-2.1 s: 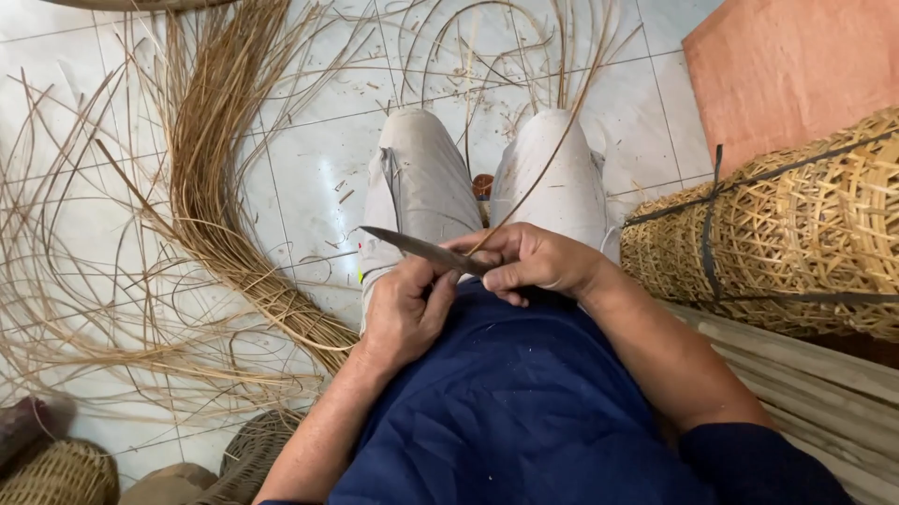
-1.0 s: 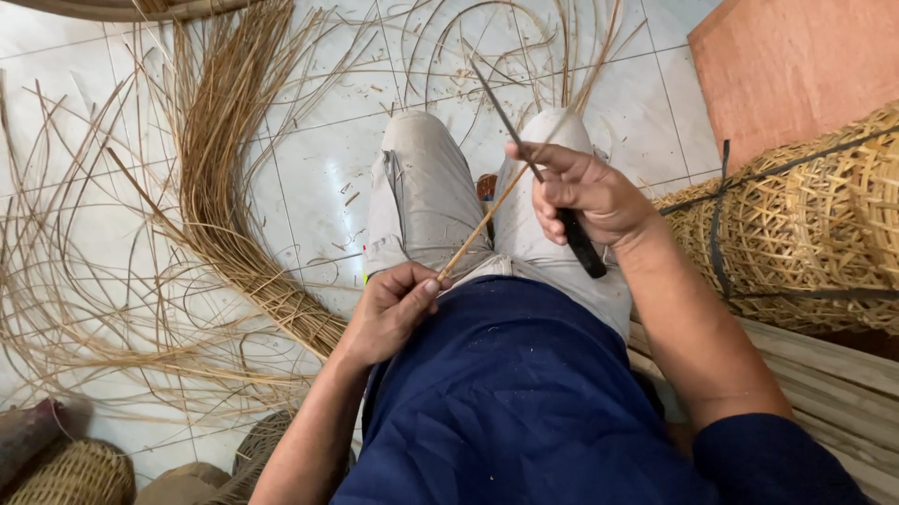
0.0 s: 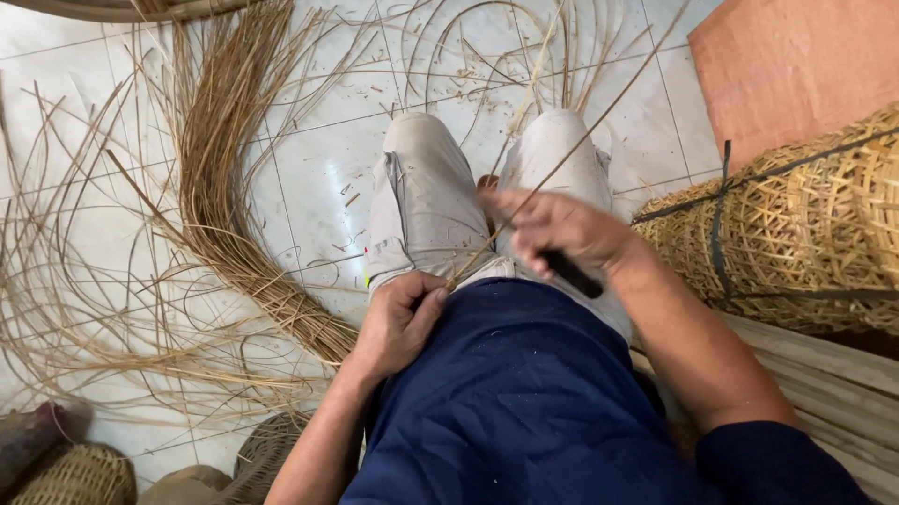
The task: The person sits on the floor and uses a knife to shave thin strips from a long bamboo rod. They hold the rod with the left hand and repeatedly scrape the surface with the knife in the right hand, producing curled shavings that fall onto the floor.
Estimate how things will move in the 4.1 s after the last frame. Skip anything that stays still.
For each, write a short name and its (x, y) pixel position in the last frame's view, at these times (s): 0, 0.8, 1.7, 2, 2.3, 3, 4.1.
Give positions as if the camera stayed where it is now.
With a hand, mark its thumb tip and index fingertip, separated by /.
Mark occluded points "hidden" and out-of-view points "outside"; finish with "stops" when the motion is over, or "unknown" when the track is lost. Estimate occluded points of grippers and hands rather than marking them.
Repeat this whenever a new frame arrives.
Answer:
black-handled knife: (506, 231) (483, 236) (600, 131) (578, 229) (454, 265) (529, 204) (484, 260)
long thin bamboo strip: (555, 168) (520, 178) (529, 154) (500, 181) (533, 165) (547, 194) (568, 172)
left hand: (443, 291)/(449, 288) (430, 293)/(436, 294) (403, 309)/(412, 312) (403, 309)/(412, 313) (426, 306)/(437, 307) (414, 328)/(425, 333) (440, 302)/(453, 301)
right hand: (511, 241)/(473, 203) (501, 257)/(462, 223) (604, 160)/(564, 117) (562, 227)/(520, 187) (482, 286)/(444, 245) (511, 267)/(500, 218) (509, 287)/(474, 250)

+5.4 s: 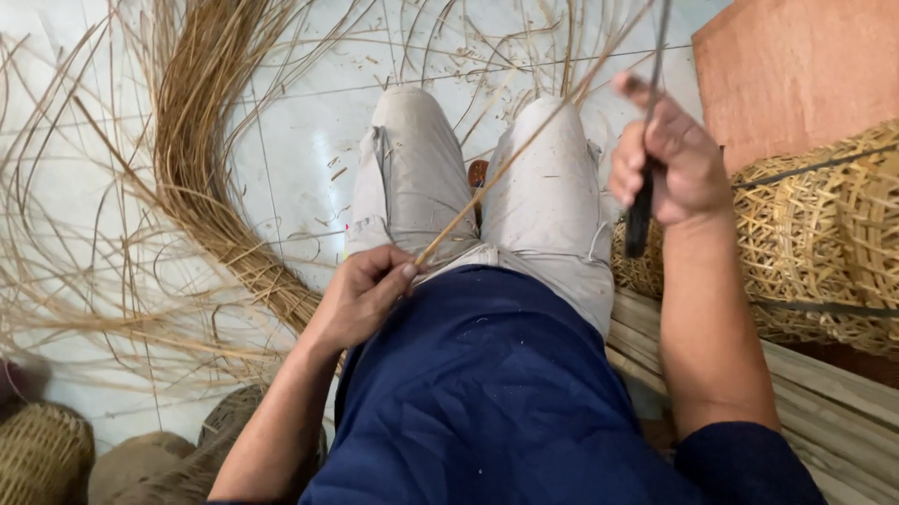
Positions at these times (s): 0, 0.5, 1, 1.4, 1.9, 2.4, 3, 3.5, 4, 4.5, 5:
black-handled knife: (652, 119) (528, 191) (479, 221) (465, 220) (450, 225) (448, 227) (453, 232) (535, 189) (526, 191) (555, 206) (534, 222)
long thin bamboo strip: (531, 140) (558, 157) (579, 138) (562, 142) (552, 150) (537, 148) (537, 162) (542, 154) (548, 165) (559, 160) (541, 134)
left hand: (413, 266)/(417, 281) (457, 249)/(464, 248) (466, 254)/(479, 249) (495, 244)/(497, 237) (484, 239)/(484, 249) (493, 237)/(494, 245) (501, 242)/(501, 250) (487, 251)/(491, 249) (471, 251)/(474, 247) (460, 259)/(465, 265) (457, 252)/(464, 253)
right hand: (648, 136)/(615, 83) (531, 220)/(506, 179) (495, 251)/(473, 206) (485, 249)/(462, 196) (475, 254)/(461, 198) (472, 256)/(458, 191) (480, 262)/(460, 194) (537, 215)/(516, 176) (528, 214)/(516, 182) (549, 209)/(541, 177) (538, 227)/(510, 177)

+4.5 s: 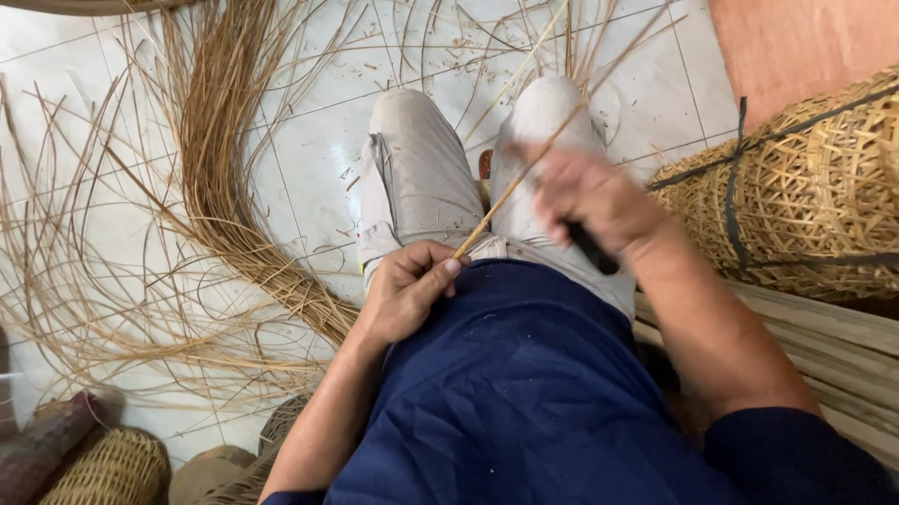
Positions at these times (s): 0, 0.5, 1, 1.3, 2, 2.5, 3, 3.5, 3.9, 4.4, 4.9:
black-handled knife: (545, 196) (525, 216) (547, 193) (535, 184) (537, 198) (469, 251) (462, 258) (451, 246) (434, 248) (435, 255) (525, 181)
long thin bamboo strip: (545, 149) (521, 126) (535, 129) (541, 154) (552, 132) (575, 158) (588, 146) (559, 155) (544, 148) (531, 123) (557, 105)
left hand: (457, 261)/(464, 266) (452, 256)/(460, 255) (450, 257)/(458, 258) (449, 263)/(458, 263) (428, 271)/(439, 280) (437, 285)/(448, 290) (448, 273)/(458, 285) (446, 266)/(457, 259) (436, 255)/(449, 266) (430, 247)/(441, 274) (432, 256)/(442, 267)
right hand: (539, 201)/(527, 170) (528, 221)/(497, 173) (541, 201)/(503, 159) (536, 199)/(503, 162) (541, 210)/(505, 171) (501, 273)/(467, 234) (490, 283)/(455, 241) (483, 270)/(447, 231) (473, 273)/(433, 230) (458, 279)/(420, 239) (522, 196)/(491, 157)

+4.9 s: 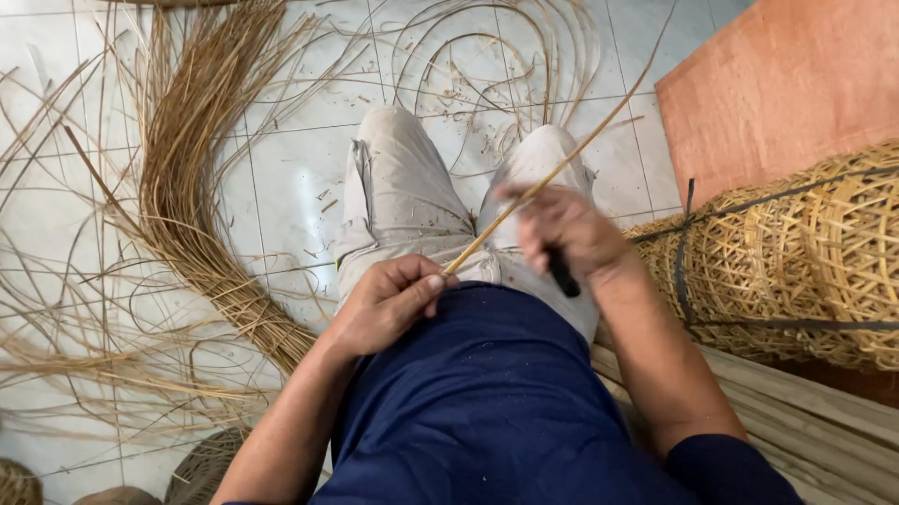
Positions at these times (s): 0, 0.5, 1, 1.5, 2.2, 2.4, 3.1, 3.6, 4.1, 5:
black-handled knife: (534, 217) (589, 189) (639, 152) (468, 244) (467, 240) (461, 242) (467, 227) (458, 246) (457, 248) (461, 234)
long thin bamboo strip: (573, 154) (556, 180) (553, 187) (568, 159) (549, 150) (547, 165) (526, 171) (537, 170) (544, 171) (534, 168)
left hand: (440, 277)/(446, 289) (451, 279)/(454, 272) (417, 281)/(423, 288) (470, 253)/(477, 270) (471, 255)/(477, 274) (478, 255)/(482, 271) (449, 245)/(454, 247) (486, 253)/(490, 255) (489, 258)/(498, 264) (473, 248)/(471, 256)
right hand: (530, 231)/(504, 192) (580, 179)/(562, 138) (637, 143)/(622, 101) (492, 275)/(465, 215) (486, 268)/(470, 216) (481, 270)/(466, 219) (479, 259)/(467, 217) (475, 270)/(465, 209) (475, 272)/(459, 211) (477, 260)/(466, 209)

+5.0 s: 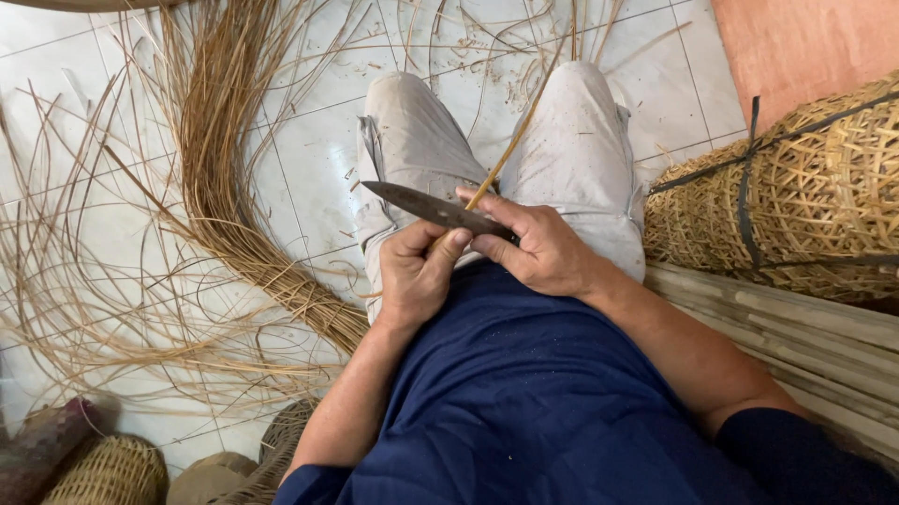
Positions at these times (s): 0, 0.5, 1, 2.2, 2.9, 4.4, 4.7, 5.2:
black-handled knife: (449, 215) (480, 205) (588, 136) (576, 179) (571, 164) (544, 182) (530, 157) (444, 239)
long thin bamboo strip: (523, 129) (550, 124) (557, 129) (562, 135) (583, 120) (542, 106) (552, 117) (539, 117)
left hand: (466, 227)/(466, 235) (470, 237)/(475, 229) (444, 259)/(455, 258) (449, 244)/(462, 245) (454, 253)/(460, 245) (462, 237)/(471, 249) (457, 239)/(460, 230) (454, 238)/(459, 269)
right hand: (470, 240)/(451, 187) (498, 234)/(471, 183) (582, 138)/(553, 104) (561, 170)/(525, 129) (560, 169)/(532, 129) (543, 193)/(507, 136) (539, 181)/(514, 124) (482, 268)/(439, 213)

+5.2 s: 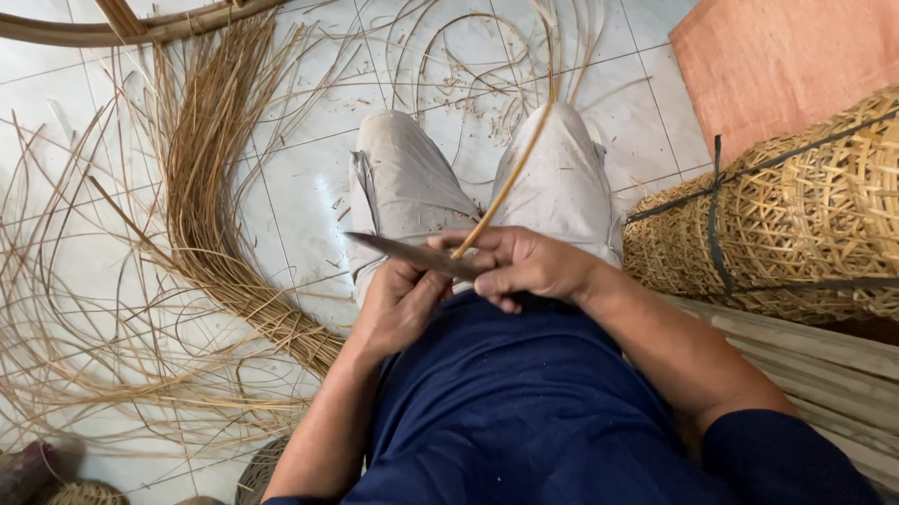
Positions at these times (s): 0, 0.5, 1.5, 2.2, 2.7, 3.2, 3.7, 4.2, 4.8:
black-handled knife: (438, 262) (543, 156) (453, 241) (447, 236) (443, 238) (443, 234) (449, 256) (525, 176) (509, 215)
long thin bamboo strip: (530, 149) (531, 142) (510, 146) (496, 170) (492, 169) (492, 178) (503, 167) (492, 178) (513, 172)
left hand: (448, 262)/(453, 291) (449, 258)/(466, 266) (484, 255)/(484, 264) (467, 249)/(462, 259) (465, 252)/(464, 268) (467, 255)/(461, 262) (457, 251)/(470, 257) (443, 260)/(455, 246) (451, 259)/(450, 252)
right hand: (474, 291)/(433, 237) (547, 183)/(524, 133) (479, 271)/(450, 216) (470, 267)/(451, 213) (466, 265)/(451, 210) (466, 261)/(448, 217) (485, 282)/(474, 207) (527, 198)/(517, 158) (515, 230)/(494, 184)

